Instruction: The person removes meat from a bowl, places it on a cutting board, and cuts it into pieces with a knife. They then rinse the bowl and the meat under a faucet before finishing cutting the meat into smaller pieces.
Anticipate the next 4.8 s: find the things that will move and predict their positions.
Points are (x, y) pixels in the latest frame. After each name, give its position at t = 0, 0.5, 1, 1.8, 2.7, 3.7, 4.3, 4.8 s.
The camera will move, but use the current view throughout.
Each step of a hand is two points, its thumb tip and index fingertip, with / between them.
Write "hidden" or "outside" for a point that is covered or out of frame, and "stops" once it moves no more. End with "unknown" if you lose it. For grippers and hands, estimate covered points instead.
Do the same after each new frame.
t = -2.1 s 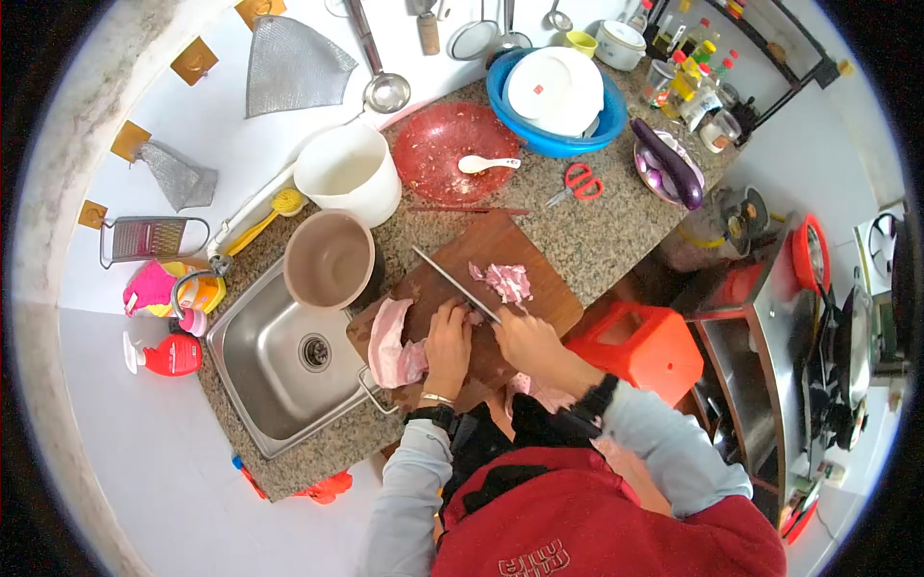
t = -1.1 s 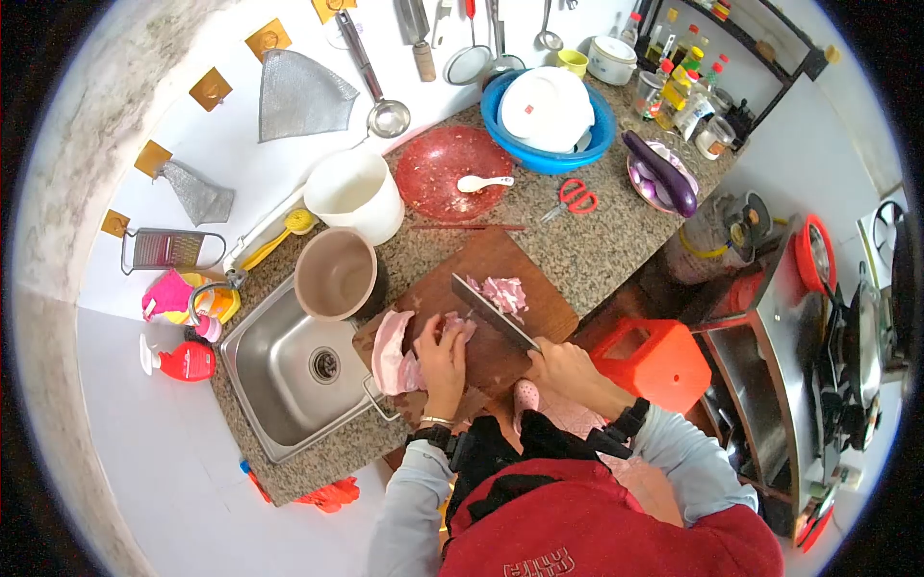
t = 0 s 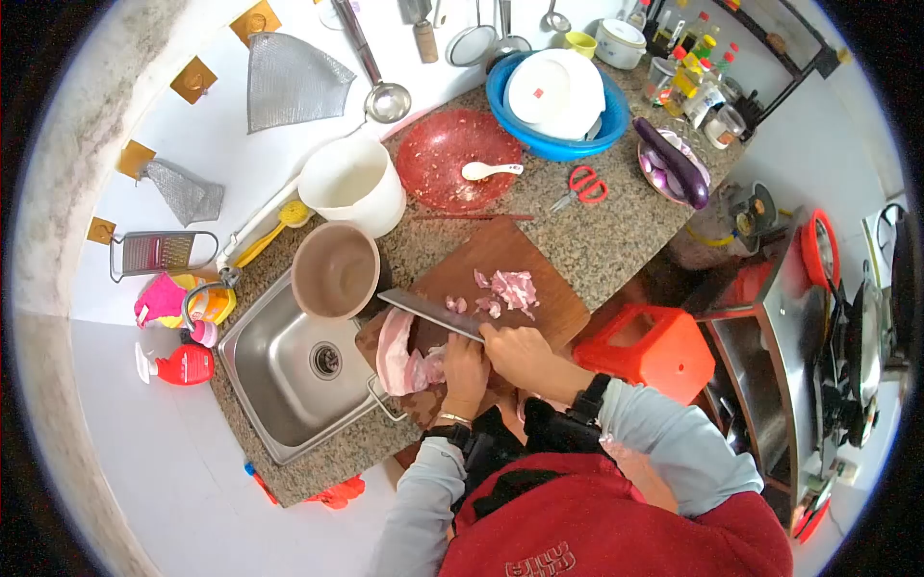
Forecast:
steel cleaver: (432, 313) (496, 338) (499, 350) (492, 320) (442, 309) (499, 352) (468, 337) (497, 315)
strip of lean pork: (435, 366) (430, 368) (430, 364) (462, 344) (429, 367) (428, 368) (429, 365) (449, 354)
left hand: (485, 342)/(479, 327) (478, 347)/(468, 333) (476, 347)/(471, 335) (476, 348)/(467, 334) (479, 348)/(473, 340) (475, 347)/(468, 342) (473, 351)/(469, 342) (391, 340)/(384, 333)
right hand: (495, 347)/(497, 338) (554, 372)/(556, 363) (561, 387)/(564, 377) (545, 356)/(548, 348) (499, 347)/(503, 339) (555, 390)/(557, 380) (527, 373)/(529, 366) (539, 354)/(547, 348)

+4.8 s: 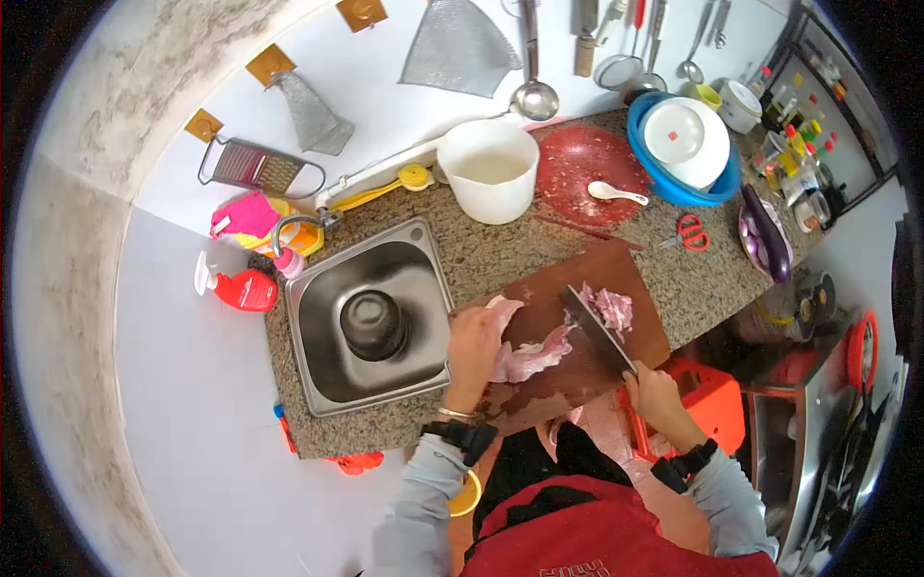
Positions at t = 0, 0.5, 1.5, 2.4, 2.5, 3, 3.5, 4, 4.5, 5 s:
steel cleaver: (598, 329) (600, 336) (608, 347) (604, 346) (602, 341) (604, 329) (567, 322) (597, 328) (593, 353) (582, 352)
brown ceramic bowl: (372, 325) (372, 325) (413, 303) (379, 320) stops
strip of lean pork: (537, 355) (537, 355) (537, 355) (537, 355) (537, 355) (537, 355) (557, 350) (565, 338) (566, 343) (555, 345)
left hand: (497, 325)/(492, 316) (303, 348)/(298, 341) (372, 302)/(379, 304) (382, 356)/(378, 347) (382, 364)/(380, 351) (508, 353)/(509, 341) (549, 364)/(553, 347) (558, 362)/(558, 334) (568, 346)/(571, 329) (561, 346)/(562, 334)
right hand: (626, 375)/(632, 372) (624, 381)/(629, 372) (627, 387)/(629, 378) (623, 384)/(628, 379) (621, 380)/(626, 376) (624, 380)/(631, 374) (603, 375)/(605, 372) (619, 377)/(624, 377) (624, 405)/(629, 393) (619, 402)/(624, 392)

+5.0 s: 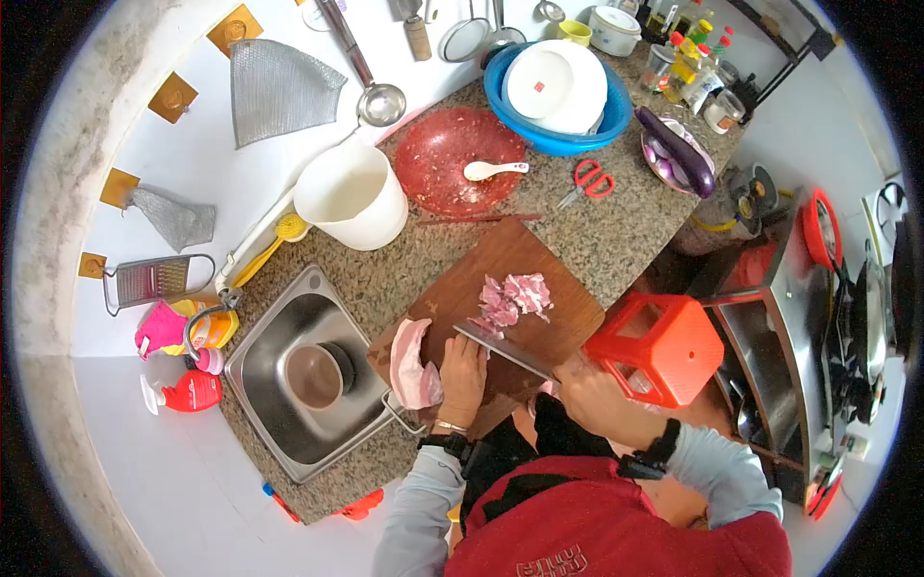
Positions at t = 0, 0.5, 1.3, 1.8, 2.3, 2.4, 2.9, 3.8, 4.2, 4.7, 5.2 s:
steel cleaver: (504, 351) (496, 334) (490, 353) (490, 346) (503, 355) (505, 359) (421, 315) (508, 342) (514, 362) (432, 320) (510, 332)
strip of lean pork: (476, 351) (483, 345) (439, 382) (435, 378) (468, 354) (468, 354) (437, 383) (475, 343) (472, 345) (436, 380) (461, 350)
left hand: (483, 350)/(479, 337) (484, 348)/(478, 333) (482, 355)/(478, 347) (474, 351)/(470, 342) (477, 359)/(472, 346) (476, 358)/(471, 346) (484, 367)/(482, 356) (480, 354)/(473, 339) (479, 352)/(473, 343) (479, 359)/(477, 350) (469, 357)/(461, 345)
right hand: (560, 387)/(563, 376) (551, 369)/(557, 364) (549, 386)/(554, 378) (549, 377)/(553, 370) (559, 394)/(565, 388) (560, 396)/(565, 388) (479, 348)/(484, 344) (561, 382)/(568, 378) (568, 400)/(573, 393) (494, 356)/(495, 348) (557, 374)/(564, 369)

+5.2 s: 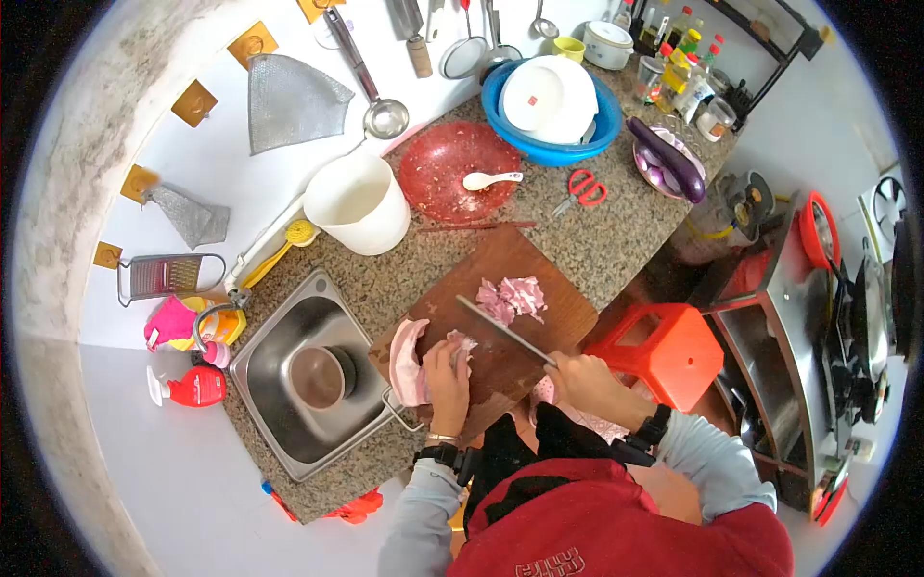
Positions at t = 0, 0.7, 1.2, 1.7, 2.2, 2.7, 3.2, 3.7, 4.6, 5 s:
steel cleaver: (504, 330) (465, 340) (485, 359) (503, 333) (471, 318) (509, 333) (515, 359) (522, 355) (447, 330) (509, 335)
strip of lean pork: (458, 348) (462, 354) (461, 358) (457, 358) (453, 374) (486, 353) (484, 361) (482, 357) (480, 362) (486, 349)
left hand: (465, 354)/(458, 343) (464, 356)/(459, 349) (457, 353)/(450, 348) (460, 359)/(441, 346) (457, 355)/(447, 355) (495, 359)/(484, 344) stops
right hand: (549, 370)/(556, 366) (518, 377)/(523, 371) (541, 388)/(546, 383) (550, 372)/(559, 369) (517, 357)/(525, 353) (559, 373)/(565, 367) (582, 393)/(577, 376) (584, 388)/(582, 371) (510, 358)/(512, 349) (565, 365)/(568, 359)

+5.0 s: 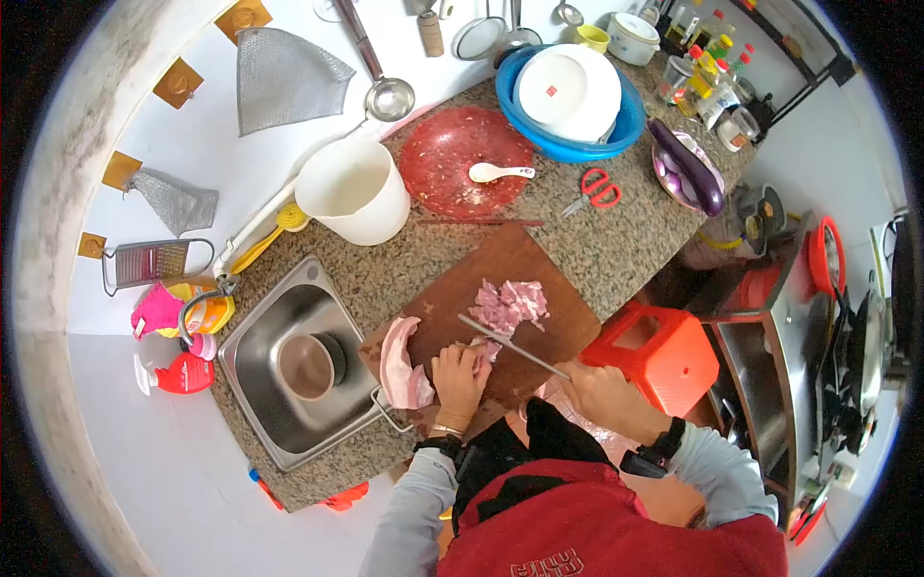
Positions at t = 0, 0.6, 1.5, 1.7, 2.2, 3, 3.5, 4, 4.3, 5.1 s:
steel cleaver: (508, 345) (498, 354) (512, 350) (504, 366) (465, 343) (512, 351) (516, 381) (434, 343) (512, 375) (501, 373)
strip of lean pork: (482, 355) (480, 361) (476, 363) (478, 362) (478, 369) stops
right hand: (564, 381)/(568, 374) (551, 390)/(554, 381) (562, 390)/(567, 381) (559, 404)/(564, 389) (526, 386)/(528, 376) (560, 392)/(569, 385) (569, 411)/(570, 397) (499, 373)/(499, 365) (570, 407)/(572, 393) (552, 406)/(559, 395)

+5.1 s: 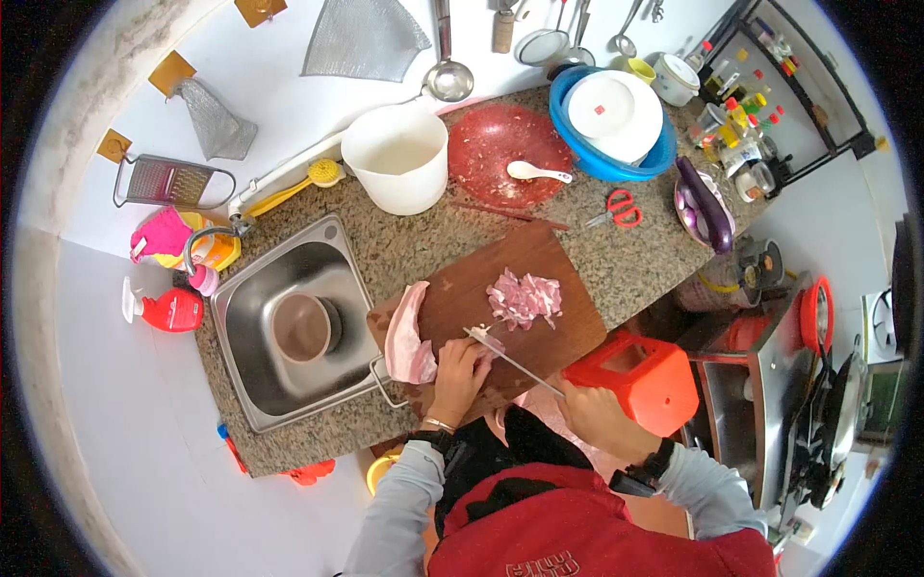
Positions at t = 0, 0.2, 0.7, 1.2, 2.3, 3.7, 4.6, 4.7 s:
steel cleaver: (511, 361) (460, 324) (515, 349) (508, 349) (528, 319) (499, 347) (518, 352) (512, 358)
right hand: (556, 399)/(563, 390) (512, 366)/(514, 356) (559, 390)/(565, 383) (554, 389)/(561, 384) (562, 365)/(571, 364) (562, 380)/(560, 367) (574, 387)/(577, 375) (571, 392)/(572, 377)

